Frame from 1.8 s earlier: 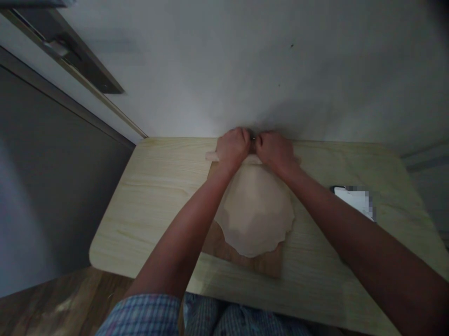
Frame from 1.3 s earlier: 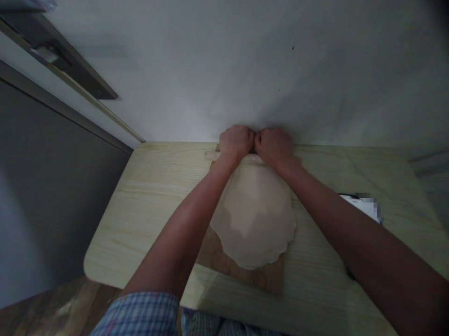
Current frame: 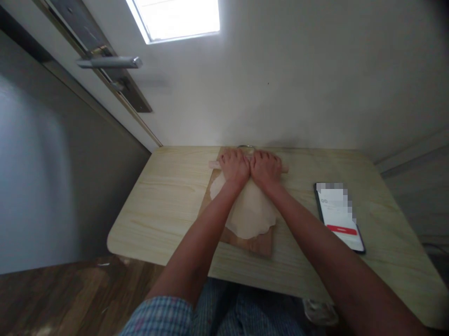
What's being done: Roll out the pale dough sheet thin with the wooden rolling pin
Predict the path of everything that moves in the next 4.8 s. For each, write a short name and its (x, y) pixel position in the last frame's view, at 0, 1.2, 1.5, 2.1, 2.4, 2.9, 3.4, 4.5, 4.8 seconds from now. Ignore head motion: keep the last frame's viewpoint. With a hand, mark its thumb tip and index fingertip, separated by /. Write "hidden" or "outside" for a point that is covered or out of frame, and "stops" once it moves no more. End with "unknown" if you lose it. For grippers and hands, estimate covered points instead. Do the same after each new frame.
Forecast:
wooden rolling pin: (249, 167) (248, 162) (248, 165) (250, 157) (249, 155) (250, 154) (249, 159) (247, 176) (247, 168)
left hand: (245, 157)/(240, 152) (244, 150)/(241, 152) (244, 156)/(239, 148) (245, 143)/(242, 142) (244, 138)/(245, 137) (248, 142)/(249, 141) (248, 154)/(249, 151) (245, 185)/(244, 172) (248, 173)/(245, 159)
right hand: (254, 158)/(255, 157) (253, 152)/(254, 156) (251, 164)/(249, 158) (253, 149)/(252, 152) (252, 143)/(253, 149) (253, 144)/(253, 149) (250, 154)/(248, 154) (252, 183)/(251, 170) (249, 174)/(251, 159)

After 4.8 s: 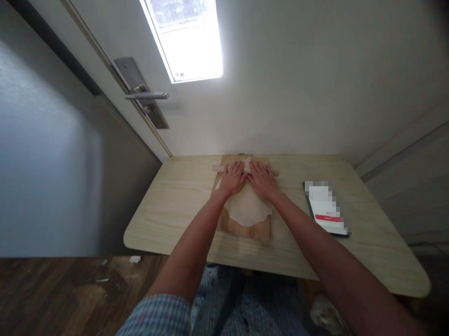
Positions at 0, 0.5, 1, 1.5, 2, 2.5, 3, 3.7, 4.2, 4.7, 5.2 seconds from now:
wooden rolling pin: (246, 171) (248, 160) (248, 160) (246, 169) (246, 183) (246, 181) (246, 172) (245, 172) (245, 179) (243, 185) (244, 185)
left hand: (246, 174)/(244, 164) (250, 153)/(248, 156) (250, 152)/(246, 157) (246, 175)/(246, 165) (239, 180)/(238, 180) (236, 172)/(234, 171) (236, 153)/(235, 154) (236, 154)/(234, 158) (235, 174)/(233, 172) (213, 205)/(212, 194) (217, 206)/(215, 206)
right hand: (248, 175)/(249, 163) (249, 155)/(250, 155) (249, 153)/(250, 156) (247, 171)/(246, 162) (244, 179)/(244, 182) (242, 173)/(241, 168) (239, 153)/(242, 156) (241, 156)/(243, 160) (238, 175)/(239, 174) (240, 189)/(240, 183) (241, 189)/(240, 183)

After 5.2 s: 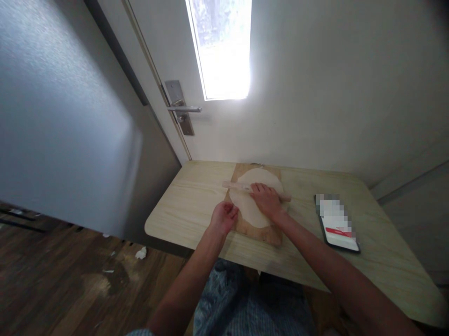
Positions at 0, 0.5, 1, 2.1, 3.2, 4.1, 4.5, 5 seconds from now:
wooden rolling pin: (257, 191) (259, 188) (308, 161) (274, 186) (272, 186) (274, 180) (268, 192) (268, 191)
pale dough sheet: (256, 198) (258, 198) (263, 194) (251, 209) (246, 211) (251, 202) stops
left hand: (231, 206)/(230, 205) (248, 200)/(243, 198) (256, 183)/(253, 169) (255, 206)/(256, 194) (230, 189)/(227, 194) (260, 203)/(258, 189) (258, 201)/(259, 193) (265, 186)/(261, 176)
right hand: (253, 195)/(253, 189) (255, 190)/(257, 186) (304, 165)/(308, 160) (276, 190)/(275, 186) (274, 188)/(274, 186) (277, 185)/(276, 181) (263, 192)/(262, 186) (274, 187)/(273, 181)

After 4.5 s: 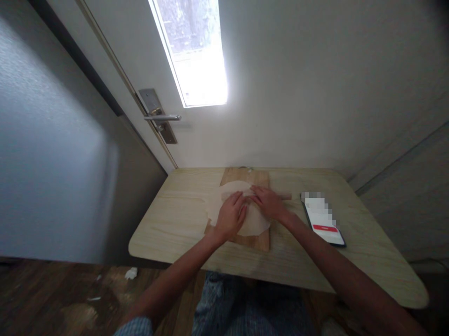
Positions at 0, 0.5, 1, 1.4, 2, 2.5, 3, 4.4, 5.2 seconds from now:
wooden rolling pin: (256, 196) (256, 195) (258, 189) (256, 185) (254, 183) (254, 190) (256, 191) (255, 188) (252, 203)
left hand: (246, 207)/(247, 199) (253, 191)/(248, 181) (250, 177)/(248, 172) (249, 168)/(248, 169) (249, 164)/(246, 170) (248, 183)/(243, 175) (247, 186)/(243, 177) (249, 176)/(245, 172) (246, 196)/(242, 186)
right hand: (252, 197)/(250, 190) (261, 191)/(260, 184) (260, 179)/(258, 172) (258, 172)/(259, 164) (261, 171)/(261, 171) (258, 188)/(256, 182) (257, 191)/(256, 182) (256, 184)/(256, 181) (261, 203)/(261, 193)

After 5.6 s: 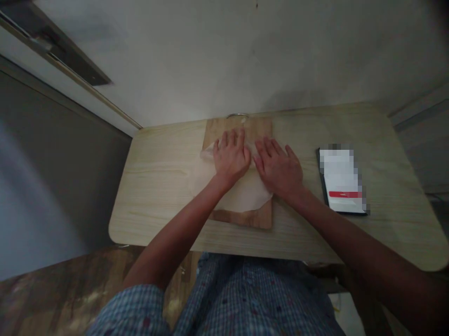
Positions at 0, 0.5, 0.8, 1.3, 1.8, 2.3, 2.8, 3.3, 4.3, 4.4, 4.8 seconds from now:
wooden rolling pin: (249, 161) (249, 154) (248, 152) (252, 147) (248, 148) (244, 167) (274, 159) (282, 163) (314, 163) (315, 163) (301, 167)
pale dough sheet: (233, 180) (233, 180) (233, 180) (233, 180) (233, 180) (233, 180) (231, 178) (232, 180) (235, 179) (238, 179) (240, 187)
left hand: (245, 148)/(243, 130) (249, 133)/(247, 122) (250, 127)/(250, 122) (256, 113)/(253, 122) (252, 120)/(247, 122) (236, 175)/(228, 153) (189, 186)/(188, 177) (194, 185)/(188, 185) (225, 148)/(234, 141) (214, 134)/(217, 121) (246, 177)/(241, 157)
right hand: (257, 159)/(256, 141) (257, 144)/(255, 131) (258, 141)/(256, 128) (262, 130)/(262, 119) (261, 129)/(263, 130) (250, 171)/(249, 159) (268, 166)/(273, 161) (274, 170)/(280, 157) (301, 170)/(311, 159) (303, 171)/(314, 160) (292, 173)/(298, 162)

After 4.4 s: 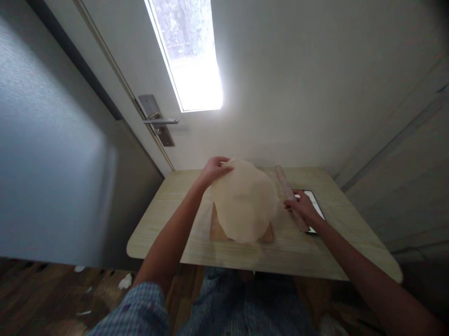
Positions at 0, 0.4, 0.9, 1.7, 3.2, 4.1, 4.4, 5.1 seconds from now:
wooden rolling pin: (290, 197) (283, 200) (271, 195) (266, 188) (244, 189) (244, 181) stops
pale dough sheet: (243, 199) (243, 214) (243, 214) (243, 214) (242, 205) stops
left hand: (232, 172)/(233, 167) (247, 204)/(244, 191) (244, 205)/(241, 194) (224, 191)/(223, 192) (237, 178)/(235, 173) (237, 164)/(236, 169) (238, 160)/(236, 167) (238, 167)/(236, 171)
right hand: (284, 202)/(290, 195) (278, 204)/(280, 197) (264, 201)/(268, 193) (264, 198)/(266, 188) (245, 183)/(245, 177) (247, 171)/(247, 172) stops

